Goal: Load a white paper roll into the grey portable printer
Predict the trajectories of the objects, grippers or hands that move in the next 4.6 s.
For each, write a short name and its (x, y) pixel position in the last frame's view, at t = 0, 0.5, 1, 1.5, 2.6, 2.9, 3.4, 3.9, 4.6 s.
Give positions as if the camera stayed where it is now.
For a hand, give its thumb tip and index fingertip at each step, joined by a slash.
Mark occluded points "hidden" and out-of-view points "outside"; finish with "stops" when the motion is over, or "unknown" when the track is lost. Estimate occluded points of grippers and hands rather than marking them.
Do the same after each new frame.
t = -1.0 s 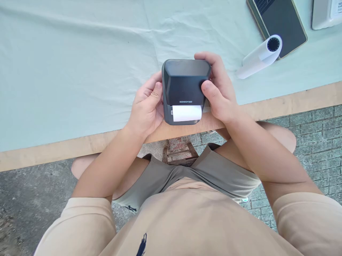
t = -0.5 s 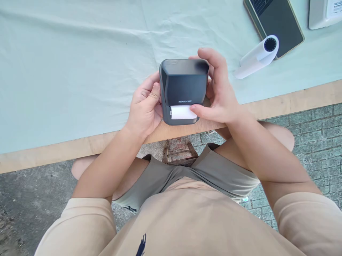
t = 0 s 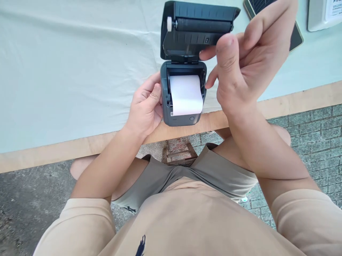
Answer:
white paper roll with small core: (186, 91) (184, 94) (199, 89) (250, 41) (221, 60) stops
white paper roll with wide black core: (256, 59) (256, 59) (256, 59) (256, 59) (256, 59) (259, 54) hidden (215, 82) (181, 79)
right hand: (221, 39)/(240, 57) (190, 92)/(185, 83) (203, 99)/(194, 78) (233, 48)/(240, 35) (256, 62)/(283, 30) (250, 69)/(257, 38) (273, 43)/outside (201, 92)/(202, 75) (188, 73)/(183, 77)

